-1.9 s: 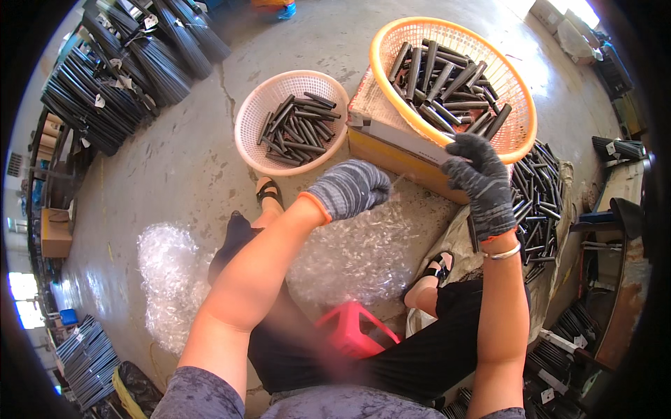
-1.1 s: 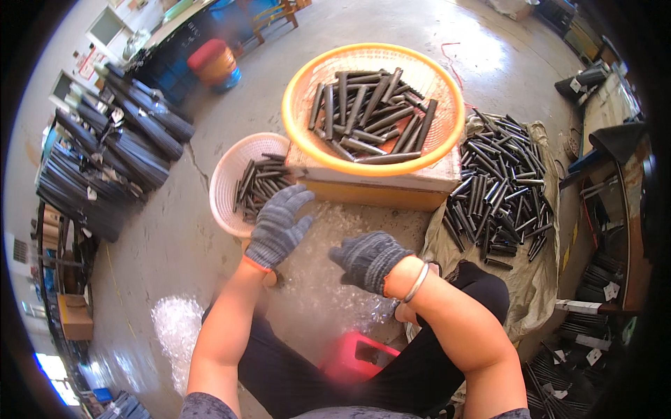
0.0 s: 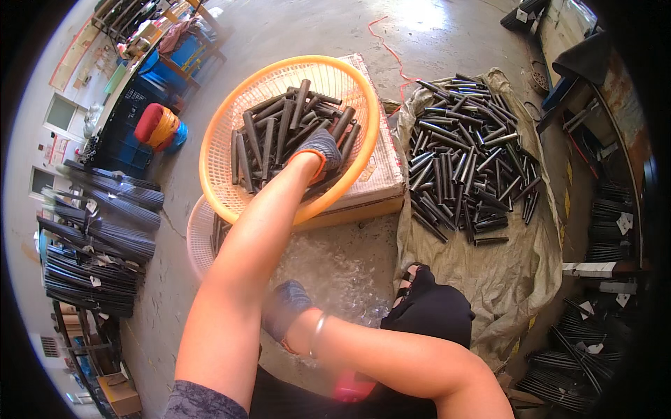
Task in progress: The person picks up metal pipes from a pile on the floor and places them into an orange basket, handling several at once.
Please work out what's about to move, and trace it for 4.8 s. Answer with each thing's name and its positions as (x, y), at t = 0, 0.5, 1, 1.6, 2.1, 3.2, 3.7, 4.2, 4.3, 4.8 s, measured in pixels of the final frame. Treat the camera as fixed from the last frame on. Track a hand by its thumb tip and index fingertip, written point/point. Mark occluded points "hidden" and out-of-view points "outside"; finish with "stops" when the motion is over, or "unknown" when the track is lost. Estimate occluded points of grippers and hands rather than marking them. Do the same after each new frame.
dark tapered pipe: hidden hidden (286, 126) (215, 307) (249, 284) (278, 373) (281, 380) (274, 385) (256, 389) (240, 401)
dark tapered pipe: hidden hidden (296, 126) (229, 313) (249, 289) (292, 376) (294, 383) (289, 391) (272, 396) (253, 406)
left hand: (341, 161)/(330, 149) (323, 176)/(320, 172) (294, 141)/(288, 134) (215, 316)/(211, 299) (247, 336)/(244, 324) (288, 375)/(307, 360) (289, 374)/(306, 359) (284, 390)/(299, 373) (265, 398)/(281, 381) (245, 409)/(262, 393)
right hand: (282, 338)/(260, 306) (278, 331)/(268, 318) (285, 311)/(282, 305) (253, 307)/(226, 283) (262, 321)/(268, 299) (248, 280)/(254, 295) (271, 347)/(263, 339) (272, 244)/(264, 237) (288, 220)/(278, 211) (239, 373)/(207, 304)

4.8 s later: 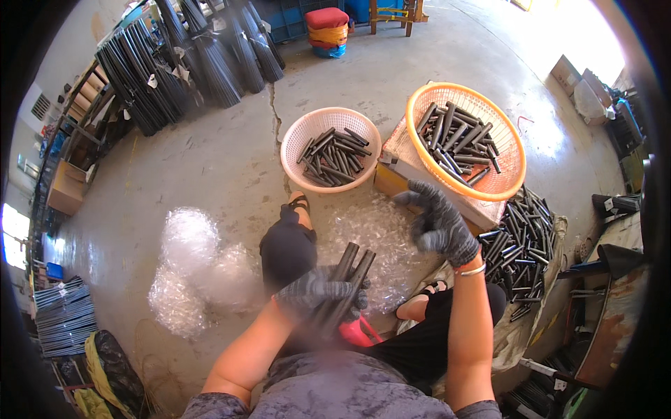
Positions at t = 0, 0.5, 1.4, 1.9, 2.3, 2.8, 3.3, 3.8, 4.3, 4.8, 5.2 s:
dark tapered pipe: (338, 278) (344, 270) (377, 224) (295, 179) (350, 196) (322, 172) (337, 189) (344, 200) (342, 211) (292, 176) (334, 199)
dark tapered pipe: (350, 289) (357, 279) (380, 234) (292, 203) (331, 211) (310, 191) (322, 205) (328, 212) (323, 217) (277, 190) (315, 208)
left hand: (352, 287)/(363, 283) (356, 286)/(371, 251) (314, 225)/(332, 211) (282, 169)/(293, 156) (364, 207)/(366, 185) (328, 171)/(332, 148) (344, 189)/(347, 168) (350, 196)/(344, 158) (345, 201)/(344, 174) (288, 161)/(286, 140) (337, 189)/(331, 157)
right hand: (422, 248)/(412, 186) (379, 264)/(377, 250) (418, 227)/(412, 230) (382, 272)/(380, 263) (382, 268)/(403, 212) (383, 287)/(389, 276) (381, 257)/(378, 255) (363, 261)/(365, 212) (386, 256)/(392, 238) (385, 284)/(390, 279) (347, 252)/(337, 212)

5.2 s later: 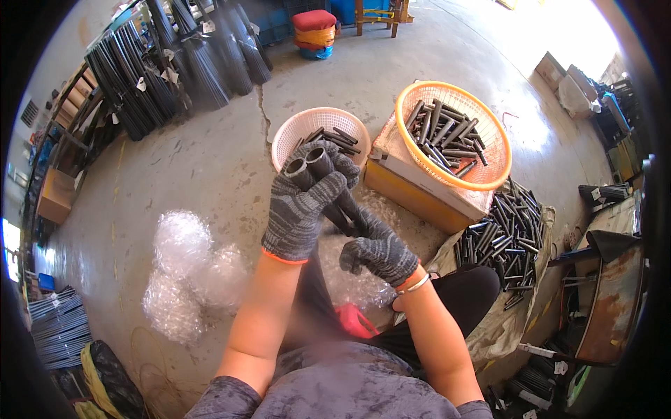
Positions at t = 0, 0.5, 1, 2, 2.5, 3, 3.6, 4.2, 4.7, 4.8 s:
dark tapered pipe: (337, 188) (323, 190) (284, 175) (334, 190) (300, 180) (304, 181) (321, 189) (351, 197) (368, 235) (366, 239)
dark tapered pipe: (319, 197) (306, 199) (269, 187) (317, 199) (285, 194) (289, 195) (307, 204) (331, 209) (359, 267) (365, 273)
left hand: (339, 177)/(331, 148) (324, 181)/(316, 154) (276, 164)/(273, 139) (329, 175)/(323, 150) (287, 161)/(281, 143) (286, 164)/(286, 144) (299, 169)/(301, 155) (338, 196)/(330, 174) (330, 250)/(346, 233) (353, 262)/(359, 243)
right hand: (348, 241)/(335, 203) (373, 230)/(376, 211) (382, 280)/(387, 274) (350, 237)/(352, 191) (380, 257)/(388, 248) (365, 249)/(367, 243) (350, 236)/(347, 234) (398, 207)/(385, 193) (395, 232)/(396, 225) (389, 234)/(391, 227)

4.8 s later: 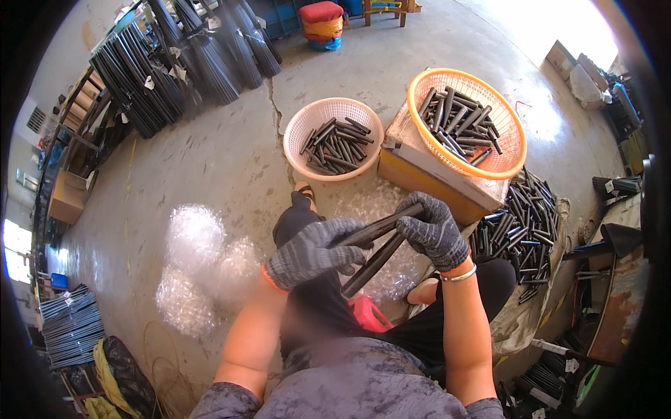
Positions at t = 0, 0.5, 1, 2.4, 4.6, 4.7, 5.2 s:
dark tapered pipe: (375, 229) (362, 221) (372, 221) (329, 202) (303, 216) (319, 217) (316, 218)
dark tapered pipe: (374, 264) (381, 255) (384, 214) (354, 224) hidden (454, 221) (389, 232)
clear plastic film strip: hidden hidden hidden hidden hidden (446, 200) (421, 199)
left hand: (362, 253)/(368, 233) (374, 266)/(382, 250) (373, 248)/(364, 237) (338, 251)/(364, 219) (338, 242)/(340, 233) (347, 241)/(350, 232) (346, 237)/(348, 229)
right hand: (399, 223)/(401, 216) (407, 209)/(405, 199) (373, 231)/(381, 217) (363, 240)/(355, 238) (432, 182)/(424, 154) (464, 158)/(457, 114) (613, 90)/(591, 56)

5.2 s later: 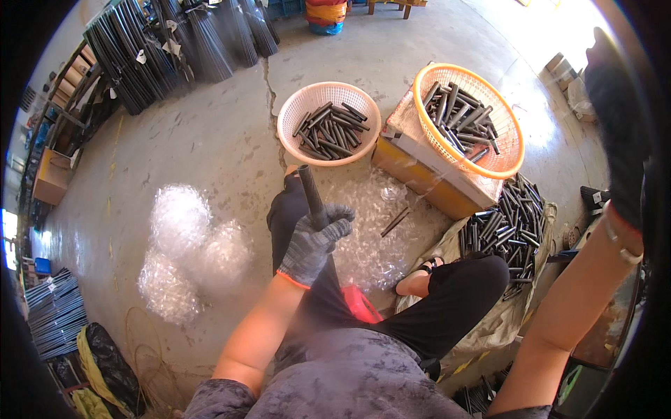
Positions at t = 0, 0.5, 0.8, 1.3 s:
dark tapered pipe: (315, 204) (459, 184) (466, 114) (425, 123)
dark tapered pipe: (395, 222) (399, 225) (401, 227) (406, 231)
left hand: (346, 225)/(347, 217) (461, 217)/(465, 205) (498, 180)/(501, 167) (456, 171)/(462, 148)
right hand: (624, 115)/(608, 81) (573, 130)/(571, 119) (495, 168)/(492, 157) (521, 128)/(500, 136)

